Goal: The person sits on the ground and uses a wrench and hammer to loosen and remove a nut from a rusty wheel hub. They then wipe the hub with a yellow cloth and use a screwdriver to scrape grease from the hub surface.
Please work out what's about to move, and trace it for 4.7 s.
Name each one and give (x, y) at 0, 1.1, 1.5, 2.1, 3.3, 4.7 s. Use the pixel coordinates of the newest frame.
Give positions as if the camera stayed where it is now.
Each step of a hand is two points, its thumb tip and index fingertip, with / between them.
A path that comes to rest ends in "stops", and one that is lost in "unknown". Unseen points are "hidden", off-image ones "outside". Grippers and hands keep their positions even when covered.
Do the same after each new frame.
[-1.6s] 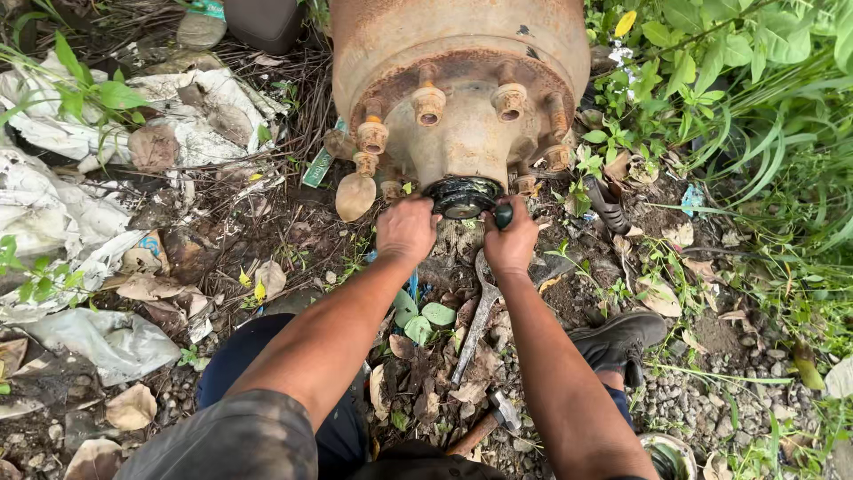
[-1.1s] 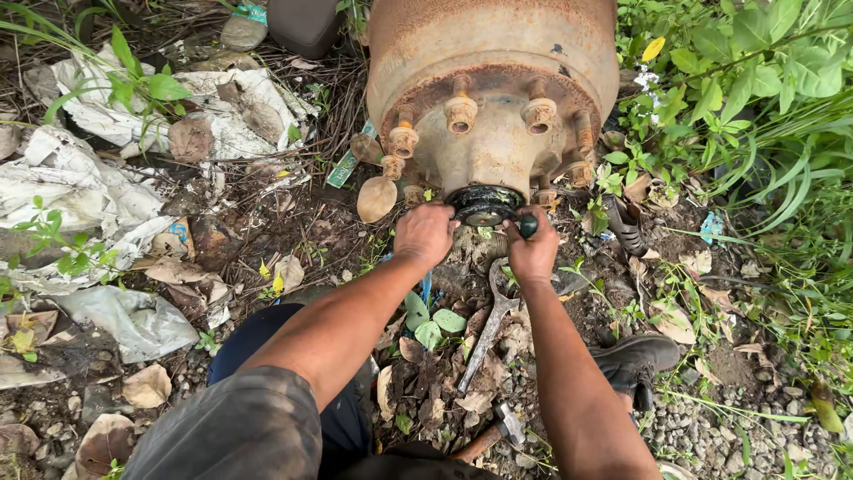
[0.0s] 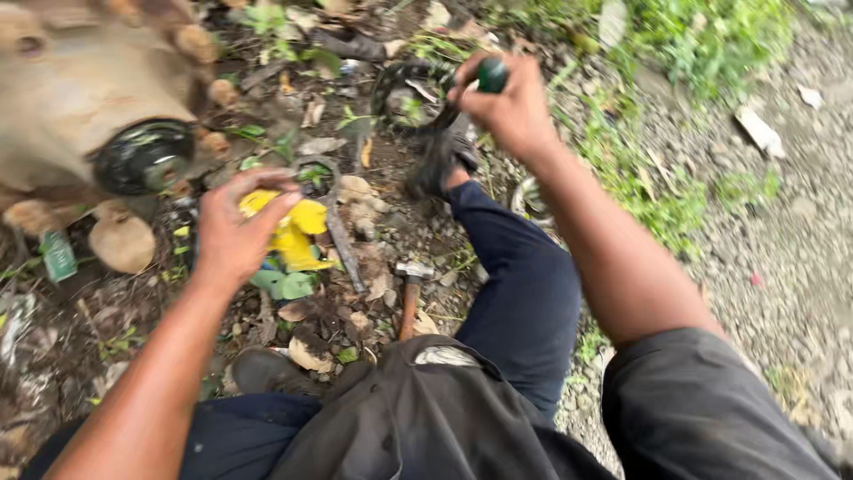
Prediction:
green-handled screwdriver: (489, 77) (566, 230) (609, 287) hidden (575, 308) (575, 308)
yellow cloth: (291, 229) (288, 280) (308, 275) (258, 281) (324, 287) (350, 209)
greasy black metal ring: (413, 96) (536, 172) stops
left hand: (292, 201)/(288, 184) (288, 255)/(280, 249) (291, 238)/(297, 235) (232, 266)/(260, 250) (323, 318)/(300, 263) (389, 207)/(375, 182)
right hand: (464, 99)/(460, 90) (558, 224)/(561, 226) (588, 284)/(614, 294) (273, 298)/(245, 268) (336, 262)/(323, 272) (426, 222)/(407, 196)

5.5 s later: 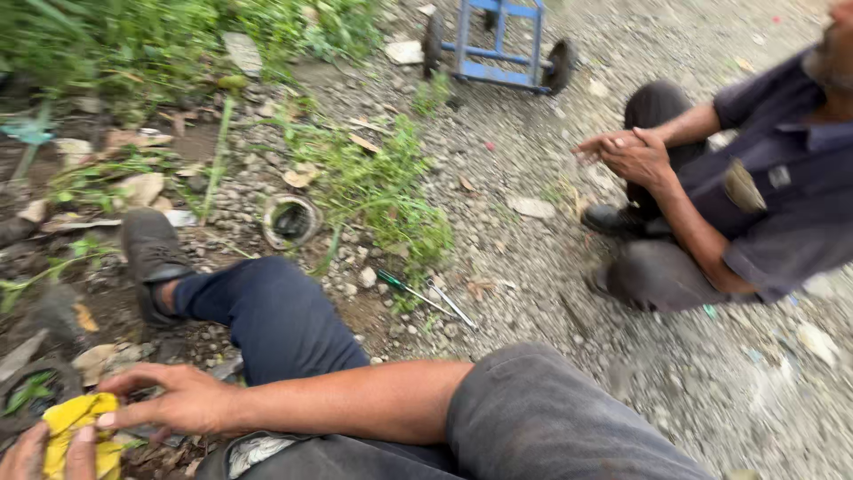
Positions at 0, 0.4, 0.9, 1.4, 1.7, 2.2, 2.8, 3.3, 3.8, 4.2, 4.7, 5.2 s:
yellow cloth: (83, 429) (115, 479) (139, 407) outside outside (115, 402) (112, 338) (171, 369) (155, 373) (138, 361) (110, 391) (117, 398)
large ring wrench: (37, 407) (37, 407) (37, 407) (37, 407) (37, 407) (37, 407) (37, 407) (47, 400) (57, 395) outside outside outside
left hand: (93, 416)/(43, 407) (102, 459)/(75, 458) (133, 429)/(96, 424) outside outside (49, 467)/(75, 448) (128, 445)/(129, 446) (112, 408)/(77, 437) (114, 404)/(71, 428) (38, 454)/outside outside outside
right hand: (117, 422)/(112, 399) (107, 451)/(110, 458) (132, 388)/(110, 415) outside outside/(54, 167) (149, 386)/(112, 385) (116, 349)/(101, 345) (188, 370)/(161, 362) (174, 375)/(145, 366) (155, 367)/(126, 353) (137, 386)/(112, 367) (141, 396)/(120, 364)

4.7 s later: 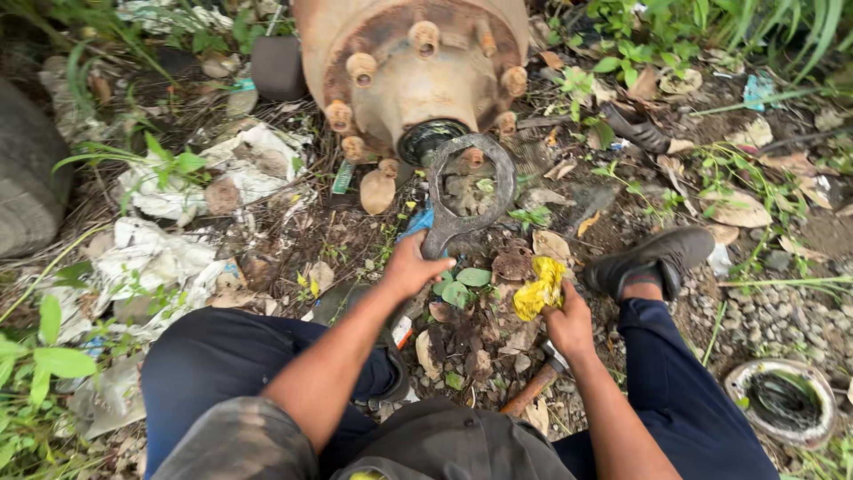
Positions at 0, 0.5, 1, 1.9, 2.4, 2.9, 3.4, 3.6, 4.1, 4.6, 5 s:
yellow cloth: (540, 288) (534, 292) (528, 299) (519, 302) (517, 304) (517, 307) (523, 311) (516, 313) (519, 316) (517, 316) (524, 315)
large ring wrench: (441, 231) (389, 189) (373, 155) (373, 158) (383, 155) (393, 169) (376, 170) (374, 170) (396, 181) (422, 188) (480, 164)
left hand: (454, 265)/(443, 250) (394, 207)/(382, 188) (384, 175)/(371, 156) (388, 176)/(374, 156) (387, 172)/(375, 156) (405, 185)/(388, 175) (392, 181)/(379, 172) (396, 179)/(383, 167) (408, 188)/(391, 184) (431, 189)/(411, 187) (470, 176)/(481, 167)
right hand: (549, 308)/(558, 279) (540, 310)/(561, 280) (535, 316)/(554, 285) (531, 319)/(546, 285) (529, 321)/(543, 285) (526, 325)/(542, 292) (533, 329)/(549, 294) (526, 332)/(543, 296) (529, 334)/(545, 298) (528, 331)/(542, 296) (537, 333)/(544, 302)

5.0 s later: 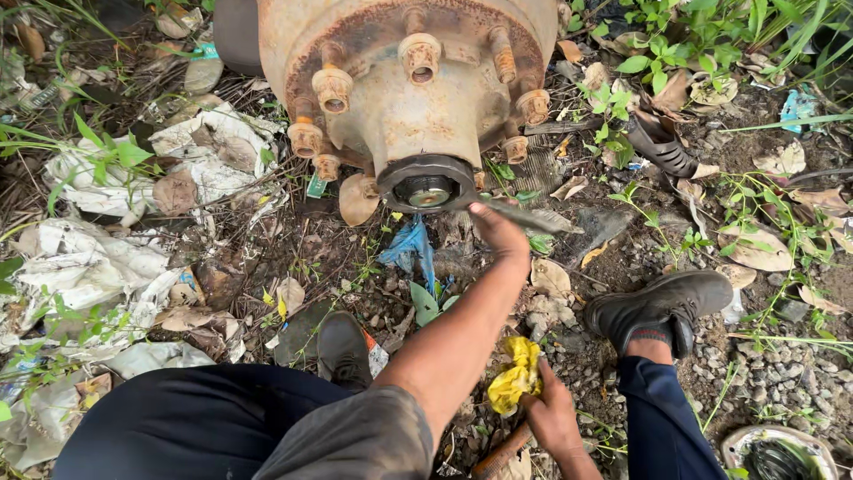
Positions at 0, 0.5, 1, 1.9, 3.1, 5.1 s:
yellow cloth: (514, 373) (606, 274) (581, 368) (593, 358) (538, 349) (477, 374)
large ring wrench: (482, 204) (509, 174) (487, 251) (431, 391) (478, 349) (478, 349)
left hand: (469, 212)/(481, 196) (469, 177)/(519, 153) (466, 218)/(469, 239) (463, 364)/(458, 373) (527, 342)/(526, 314) (484, 364)/(483, 340)
right hand: (527, 399)/(538, 360) (583, 287)/(586, 268) (558, 384)/(565, 352) (576, 377)/(581, 355) (528, 389)/(535, 366) outside

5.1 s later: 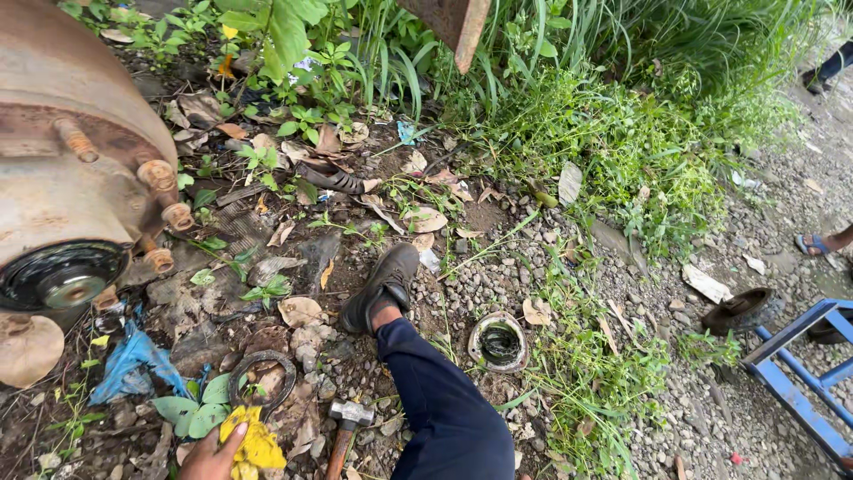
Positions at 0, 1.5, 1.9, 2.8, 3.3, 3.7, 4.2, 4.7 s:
green-handled screwdriver: hidden (197, 299) (197, 297) (154, 327) (188, 326) (202, 346) (178, 349) (126, 356)
yellow cloth: (251, 444) (225, 327) (231, 324) (160, 325) (214, 343) (213, 344) (203, 340) (170, 337)
left hand: (251, 428)/(243, 408) (176, 280)/(209, 288) (184, 281)/(212, 286) (121, 302)/(166, 308) (194, 298)/(212, 305) (195, 301)/(193, 299) (183, 296)/(177, 295) (120, 309)/(153, 316)
right hand: (459, 466)/(469, 461) (229, 328)/(226, 311) (227, 321)/(226, 308) (181, 361)/(188, 334) (212, 349)/(218, 337) (214, 345)/(213, 355) (188, 357)/(188, 359) (139, 381)/(159, 346)

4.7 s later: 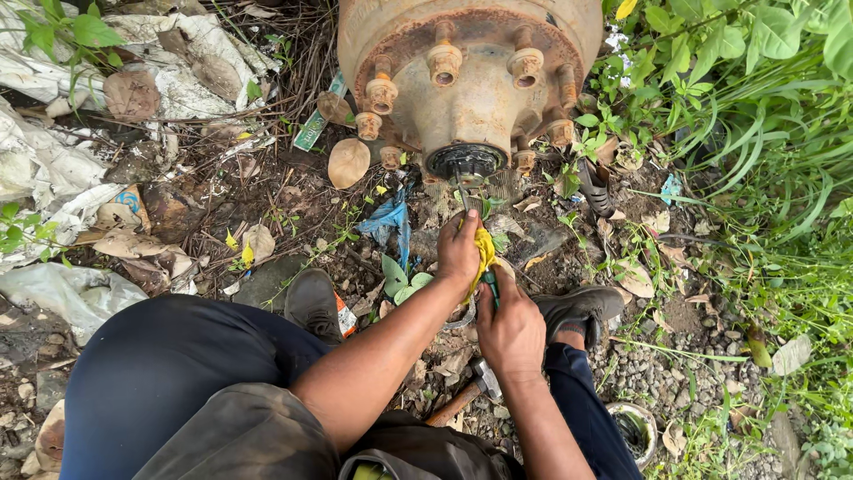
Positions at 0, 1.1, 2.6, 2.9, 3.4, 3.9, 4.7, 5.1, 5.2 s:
green-handled screwdriver: (482, 260) (470, 272) (478, 259) (476, 259) (484, 259) (522, 272) (492, 273) (477, 275) (475, 279)
yellow cloth: (482, 253) (474, 260) (453, 269) (447, 266) (453, 264) (500, 268) (471, 280) (463, 287) (461, 289)
left hand: (471, 210)/(481, 228) (466, 223)/(461, 231) (477, 225)/(470, 233) (472, 219)/(466, 229) (479, 218)/(473, 227) (515, 220)/(511, 234) (495, 230)/(490, 244) (474, 231)/(472, 246) (467, 232)/(468, 246)
right hand: (484, 286)/(500, 268) (470, 293)/(478, 298) (495, 297)/(480, 295) (497, 296)/(483, 296) (506, 298)/(493, 293) (538, 318)/(542, 306) (509, 311)/(484, 305) (496, 316)/(485, 310) (494, 316)/(492, 306)

